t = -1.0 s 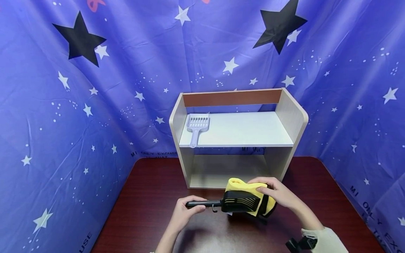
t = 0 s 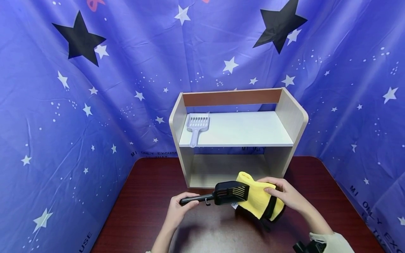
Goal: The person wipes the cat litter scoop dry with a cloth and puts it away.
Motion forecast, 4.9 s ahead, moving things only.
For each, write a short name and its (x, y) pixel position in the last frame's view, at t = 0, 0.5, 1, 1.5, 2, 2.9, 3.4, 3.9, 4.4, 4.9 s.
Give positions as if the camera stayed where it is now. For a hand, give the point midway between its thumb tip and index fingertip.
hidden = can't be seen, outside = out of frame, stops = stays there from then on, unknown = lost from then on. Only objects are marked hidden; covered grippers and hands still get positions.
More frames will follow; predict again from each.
yellow cloth with black trim: (259, 197) (256, 191) (249, 183) (243, 181) (240, 183) (241, 186) (248, 189) (252, 191) (246, 185) (239, 188)
right hand: (264, 187) (261, 180) (253, 175) (248, 176) (244, 182) (249, 187) (257, 186) (260, 183) (252, 180) (247, 187)

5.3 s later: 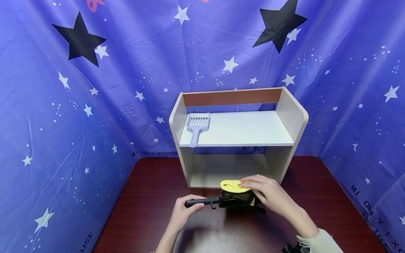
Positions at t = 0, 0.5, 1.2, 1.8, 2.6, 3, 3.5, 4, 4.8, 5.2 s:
black cat litter scoop: (226, 200) (223, 197) (218, 194) (219, 192) (219, 185) (221, 184) (227, 185) (229, 187) (228, 184) (226, 180)
yellow cloth with black trim: (241, 188) (247, 190) (252, 194) (258, 195) (253, 200) (254, 195) (256, 188) (256, 186) (252, 189) (248, 193)
left hand: (207, 203) (204, 201) (199, 200) (199, 199) (198, 196) (203, 198) (213, 204) (221, 209) (226, 206) (225, 202)
right hand: (249, 189) (255, 188) (262, 189) (267, 185) (262, 188) (262, 185) (266, 181) (267, 178) (259, 185) (254, 190)

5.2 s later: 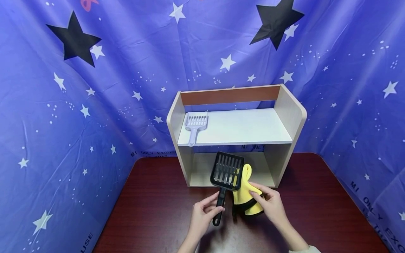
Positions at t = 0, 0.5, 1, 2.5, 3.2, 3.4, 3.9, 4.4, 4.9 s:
yellow cloth with black trim: (247, 192) (241, 199) (237, 203) (248, 183) (247, 189) (246, 191) (242, 198) (238, 204) (236, 207)
right hand: (253, 189) (247, 195) (239, 200) (255, 176) (252, 183) (251, 185) (249, 191) (242, 196) (240, 197)

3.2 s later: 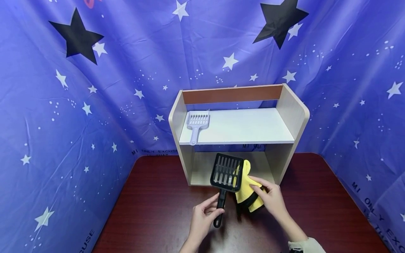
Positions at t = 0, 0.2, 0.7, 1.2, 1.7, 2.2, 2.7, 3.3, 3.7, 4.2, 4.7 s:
black cat litter scoop: (225, 181) (225, 179) (224, 177) (226, 175) (227, 175) (227, 174) (225, 174) (223, 166) (223, 157) (222, 143) (223, 133)
yellow cloth with black trim: (249, 188) (247, 190) (243, 197) (239, 203) (237, 206) (237, 205) (238, 205) (239, 205) stops
left hand: (224, 203) (224, 202) (224, 199) (226, 198) (226, 198) (225, 196) (223, 196) (221, 189) (222, 180) (222, 166) (223, 151)
right hand: (253, 182) (252, 185) (250, 191) (243, 196) (241, 196) (242, 195) (243, 196) (244, 197) (246, 198) (246, 200) (248, 200)

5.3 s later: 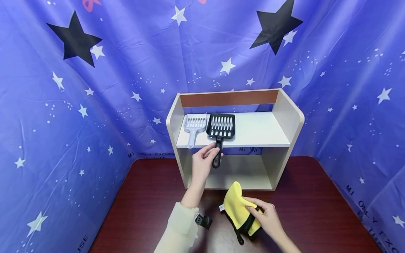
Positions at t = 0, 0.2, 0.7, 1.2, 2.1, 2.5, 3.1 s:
yellow cloth with black trim: (240, 209) (241, 210) (243, 210) (244, 211) (252, 210) (258, 210) (264, 209)
left hand: (220, 146) (220, 144) (219, 139) (219, 138) (210, 146) (204, 156) (201, 172)
right hand: (248, 204) (249, 204) (250, 205) (252, 204) (261, 203) (268, 202) (279, 200)

